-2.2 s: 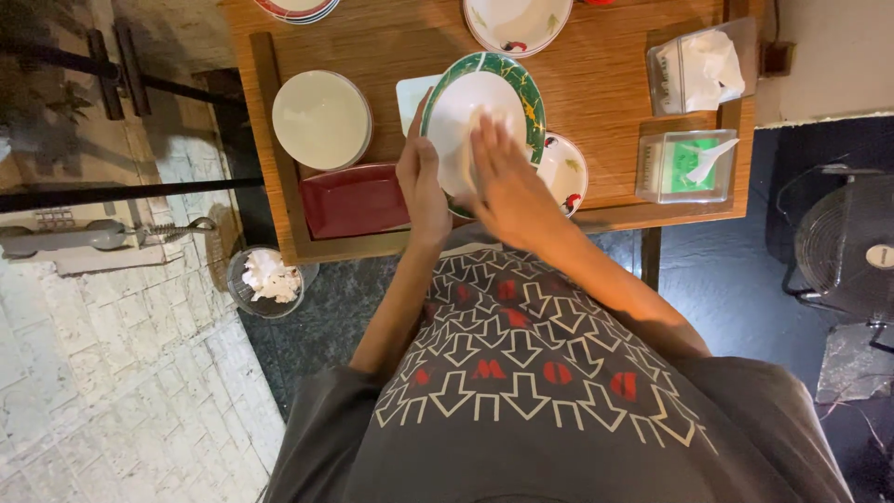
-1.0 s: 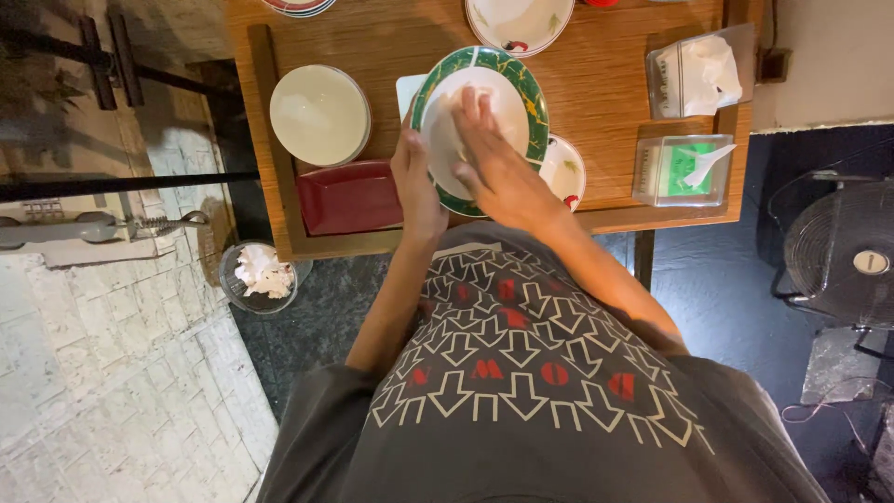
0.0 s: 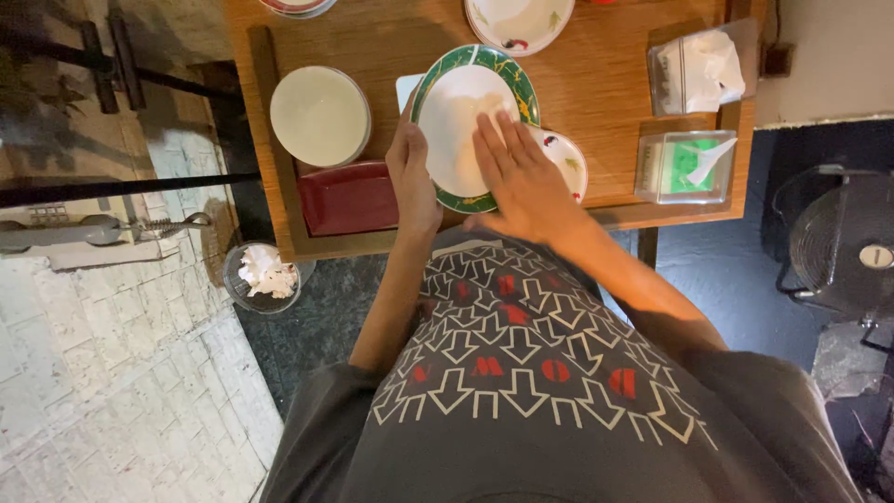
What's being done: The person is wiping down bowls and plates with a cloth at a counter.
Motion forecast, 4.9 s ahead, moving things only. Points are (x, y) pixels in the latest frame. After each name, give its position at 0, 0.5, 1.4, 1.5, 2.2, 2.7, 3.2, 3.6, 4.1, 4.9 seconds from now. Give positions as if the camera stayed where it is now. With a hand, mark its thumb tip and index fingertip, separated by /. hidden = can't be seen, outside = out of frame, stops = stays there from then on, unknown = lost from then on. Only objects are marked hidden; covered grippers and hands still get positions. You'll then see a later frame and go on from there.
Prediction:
green-rimmed white bowl: (475, 129) (476, 133) (492, 125) (497, 126) (488, 116) (458, 111) (455, 109) (472, 122) (475, 118) (474, 133)
white wiping cloth: (489, 115) (494, 95) (459, 94) (481, 77) (446, 101) (494, 81) (430, 141) (446, 108) (489, 93) (557, 71)
left hand: (412, 124)/(417, 93) (410, 125)/(420, 98) (440, 140)/(431, 97) (441, 139)/(437, 99) (423, 134)/(416, 88) (396, 123)/(400, 81) (389, 117)/(383, 86) (398, 122)/(415, 101) (403, 110)/(426, 100) (417, 128)/(444, 122)
right hand: (460, 228)/(474, 133) (463, 201)/(473, 109) (451, 133)/(473, 68) (472, 109)/(502, 57) (439, 165)/(442, 96) (461, 157)/(467, 90) (429, 232)/(416, 160) (420, 189)/(417, 123) (477, 168)/(485, 172) (547, 74)/(564, 62)

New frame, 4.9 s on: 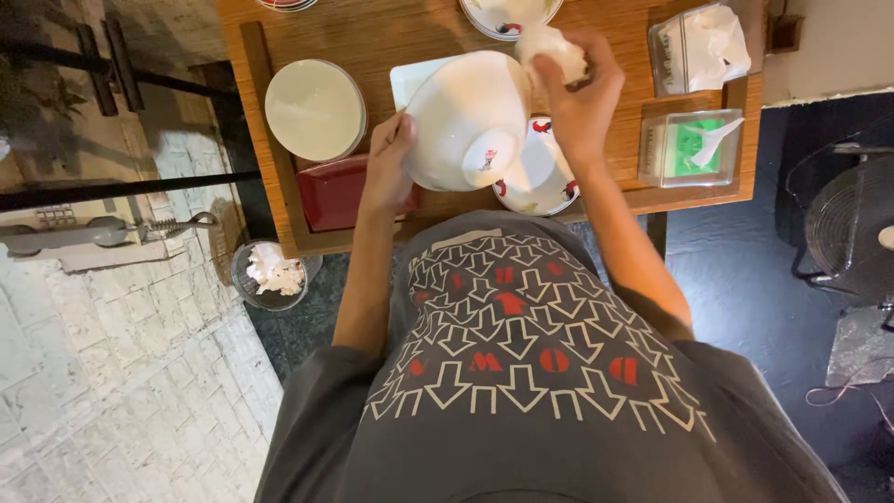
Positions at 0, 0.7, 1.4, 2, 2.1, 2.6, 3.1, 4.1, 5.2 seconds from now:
green-rimmed white bowl: (468, 120) (466, 106) (470, 95) (465, 69) (465, 68) (453, 63) (460, 76) (466, 105) (472, 117)
white wiping cloth: (550, 53) (478, 55) (486, 72) (494, 93) (512, 70) (531, 76) (523, 19) (486, 35) (487, 52)
left hand: (410, 117)/(438, 110) (430, 119)/(441, 145) (426, 120)/(434, 136) (421, 119)/(433, 96) (427, 123)/(430, 123) (403, 123)/(409, 85) (407, 135)/(418, 107) (439, 149)/(453, 153) (437, 151)/(459, 143)
right hand: (541, 57)/(557, 44) (454, 151)/(469, 77) (471, 124)/(453, 91) (491, 137)/(483, 101) (504, 112)/(510, 68) (476, 151)/(534, 76) (501, 110)/(533, 34) (502, 87)/(486, 38) (522, 70)/(486, 66)

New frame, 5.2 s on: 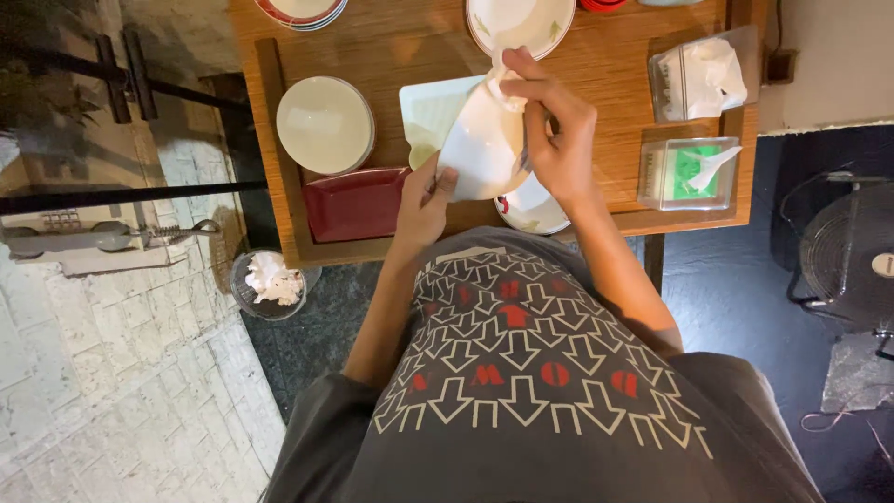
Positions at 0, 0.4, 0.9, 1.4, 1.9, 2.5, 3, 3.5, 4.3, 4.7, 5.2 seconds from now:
green-rimmed white bowl: (485, 137) (479, 130) (471, 115) (470, 125) (467, 114) (483, 133) (492, 123) (470, 144) (483, 151) (489, 148) (493, 150)
white wiping cloth: (504, 78) (503, 68) (508, 120) (518, 100) (496, 109) hidden hidden hidden (495, 116) (472, 156) (467, 149)
left hand: (451, 169)/(470, 161) (447, 164)/(467, 156) (424, 152)/(434, 130) (423, 155)/(441, 141) (424, 152)/(439, 134) (474, 178)/(474, 184) (488, 198)/(437, 126) (413, 149)/(407, 123) (426, 156)/(424, 127) (430, 152)/(428, 124) (432, 152)/(432, 124)
right hand: (537, 96)/(503, 91) (529, 103)/(496, 93) (503, 158)/(490, 146) (520, 134)/(502, 117) (499, 145)/(474, 129) (498, 145)/(513, 155) (527, 153)/(528, 170) (565, 152)/(550, 160) (499, 136)/(502, 126) (484, 191)/(477, 158) (484, 183)/(474, 169)

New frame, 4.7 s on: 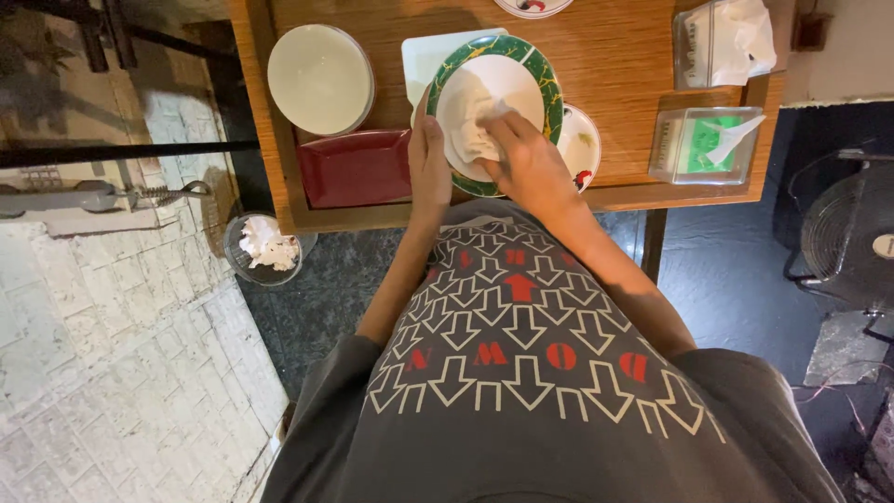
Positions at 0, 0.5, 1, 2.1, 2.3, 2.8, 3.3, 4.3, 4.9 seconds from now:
white wiping cloth: (475, 123) (469, 114) (481, 100) (457, 120) (488, 88) (473, 115) (474, 118) (490, 94) (465, 111)
right hand: (486, 161)/(480, 124) (487, 153)/(477, 137) (492, 134)/(480, 112) (472, 155)/(451, 138) (495, 121)/(484, 102) (474, 145)/(454, 129) (479, 154)/(463, 149) (508, 124)/(486, 113) (460, 148)/(454, 130)

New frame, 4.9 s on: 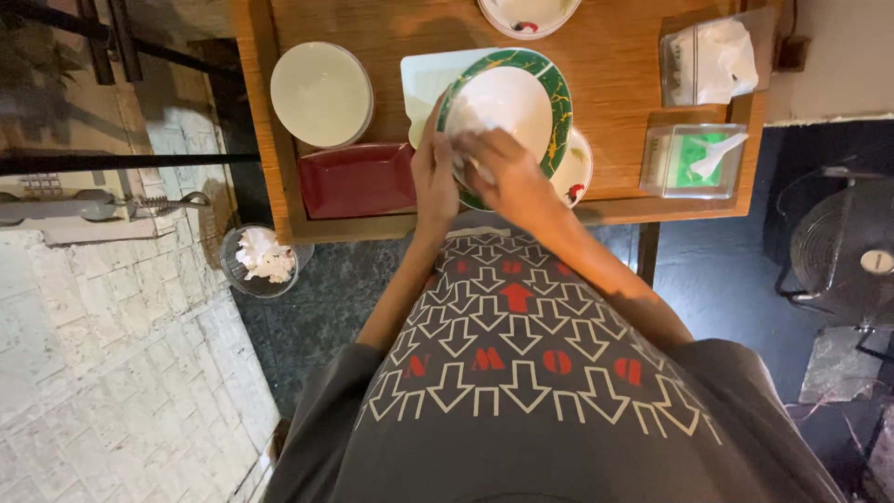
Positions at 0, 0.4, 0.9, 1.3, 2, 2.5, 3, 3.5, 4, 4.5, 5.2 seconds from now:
green-rimmed white bowl: (503, 129) (508, 130) (516, 136) (523, 133) (499, 124) (494, 133) (505, 137) (496, 133) (481, 123) (500, 129) (499, 121)
white wiping cloth: (467, 126) (489, 101) (499, 105) (491, 114) (493, 104) (485, 112) (479, 127) (477, 120) (454, 135) (476, 121) (463, 128)
left hand: (439, 137)/(444, 95) (449, 135)/(448, 99) (455, 136)/(458, 101) (465, 137)/(468, 95) (428, 138)/(434, 97) (424, 133)/(429, 100) (438, 134)/(443, 107) (431, 133)/(433, 103) (416, 134)/(417, 100) (436, 137)/(438, 102) (430, 135)/(433, 96)
right hand: (462, 161)/(456, 144) (476, 131)/(467, 122) (488, 135)/(486, 143) (484, 144)/(482, 125) (501, 140)/(497, 135) (500, 143)/(490, 140) (483, 163)/(479, 160) (494, 160)/(491, 159) (452, 175)/(440, 168) (454, 138)/(455, 121) (462, 165)/(453, 156)

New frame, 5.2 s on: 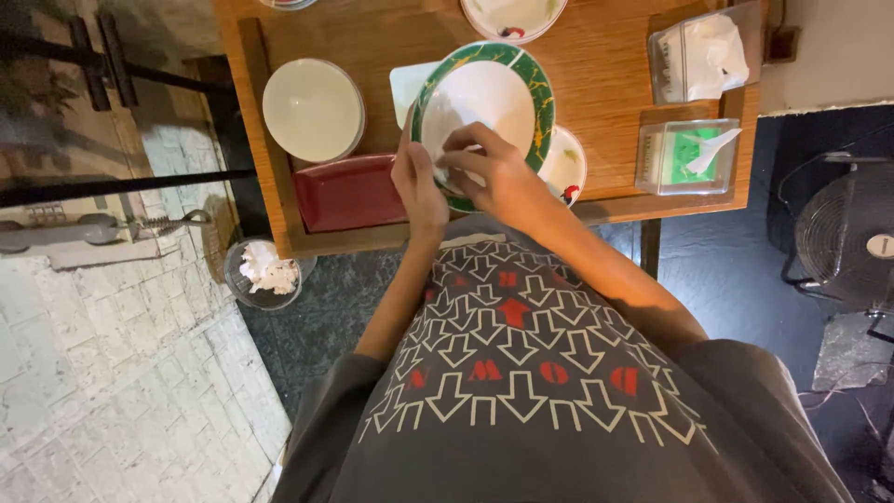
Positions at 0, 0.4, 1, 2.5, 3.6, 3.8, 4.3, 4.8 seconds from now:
green-rimmed white bowl: (483, 126) (489, 134) (491, 136) (468, 125) (479, 129) (482, 122) (501, 128) (520, 124)
white wiping cloth: (447, 134) (479, 110) (457, 124) (460, 108) (441, 113) (450, 113) (466, 121) (485, 136)
left hand: (414, 143)/(417, 104) (423, 154)/(423, 108) (424, 155)/(424, 112) (399, 143)/(399, 106) (411, 140)/(414, 95) (410, 130)/(416, 86) (438, 129)/(445, 89) (454, 121)/(461, 81)
right hand: (448, 171)/(438, 163) (473, 131)/(468, 128) (450, 152)/(440, 142) (468, 155)/(463, 149) (457, 159)/(435, 134) (488, 176)/(457, 149) (480, 167)/(475, 152) (480, 166)/(473, 144)

